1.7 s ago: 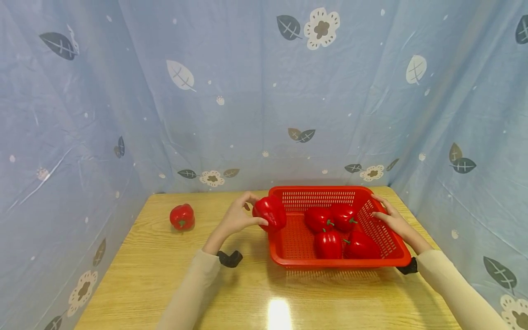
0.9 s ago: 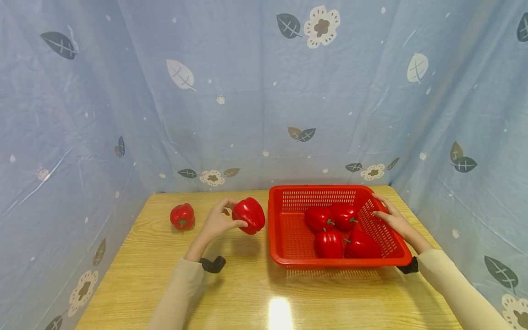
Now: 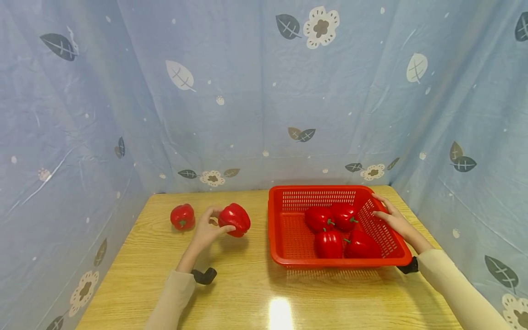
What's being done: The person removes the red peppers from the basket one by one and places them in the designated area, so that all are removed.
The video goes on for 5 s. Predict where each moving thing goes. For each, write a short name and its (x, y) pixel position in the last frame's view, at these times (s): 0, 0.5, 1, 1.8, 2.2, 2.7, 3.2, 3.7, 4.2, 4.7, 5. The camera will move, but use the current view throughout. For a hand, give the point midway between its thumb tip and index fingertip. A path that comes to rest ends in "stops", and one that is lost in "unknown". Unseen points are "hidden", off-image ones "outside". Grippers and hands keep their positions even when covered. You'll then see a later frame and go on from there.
red bell pepper: (234, 220) (227, 219) (222, 218) (213, 217) (210, 216) (207, 215) (207, 209) stops
left hand: (230, 220) (223, 221) (218, 221) (209, 220) (205, 218) (202, 218) (200, 219) (199, 219) (199, 214) (206, 208) (213, 206)

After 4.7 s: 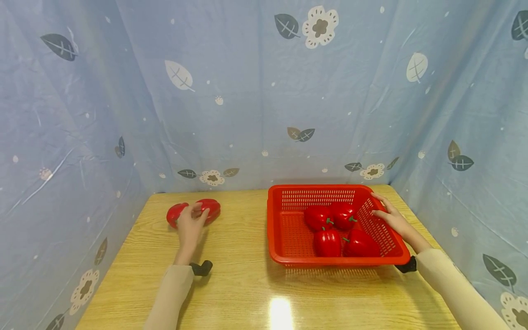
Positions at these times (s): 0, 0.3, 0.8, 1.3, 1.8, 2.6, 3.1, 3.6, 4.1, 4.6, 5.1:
left hand: (205, 208) (213, 206) (225, 202) (234, 198) (243, 194) (261, 185) (274, 184) (287, 184) (299, 186) (310, 190) (319, 197)

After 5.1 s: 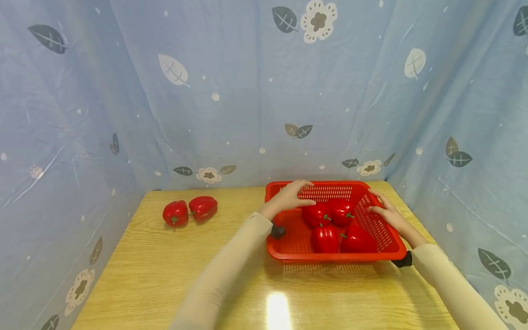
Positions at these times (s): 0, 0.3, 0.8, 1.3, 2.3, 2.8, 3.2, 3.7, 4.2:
red bell pepper: (314, 214) (314, 214) (314, 214) (316, 213) (315, 212) (311, 206) (309, 202) (307, 200) (305, 200)
left hand: (317, 195) (320, 199) (324, 207) (324, 208) (322, 209) (317, 202) (315, 196) (312, 194) (310, 194)

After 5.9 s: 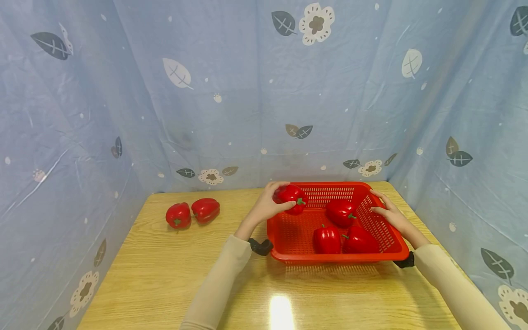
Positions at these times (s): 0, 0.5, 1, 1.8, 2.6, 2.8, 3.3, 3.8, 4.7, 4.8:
red bell pepper: (291, 199) (284, 199) (276, 200) (266, 201) (254, 202) (251, 204) (245, 210) (239, 216) (224, 225) (222, 226)
left hand: (295, 194) (286, 193) (278, 194) (268, 196) (255, 197) (253, 199) (246, 206) (240, 212) (226, 220) (224, 222)

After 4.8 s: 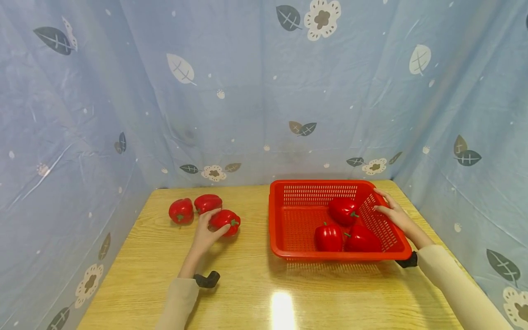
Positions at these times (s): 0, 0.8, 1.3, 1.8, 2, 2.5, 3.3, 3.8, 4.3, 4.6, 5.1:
red bell pepper: (224, 223) (207, 229) (194, 231) (184, 233) (182, 234) stops
left hand: (226, 219) (206, 225) (193, 226) (183, 228) (180, 230) (177, 230) (176, 229) (175, 223) (180, 217) (185, 214) (200, 209)

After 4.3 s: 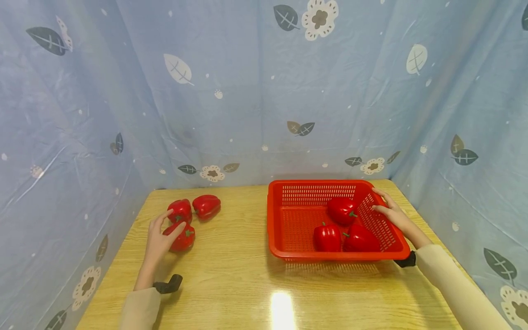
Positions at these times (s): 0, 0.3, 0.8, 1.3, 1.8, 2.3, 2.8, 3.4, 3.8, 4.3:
left hand: (178, 218) (183, 215) (198, 210) (215, 206) (227, 205) (240, 204) (256, 205) (273, 206) (282, 209) (295, 211)

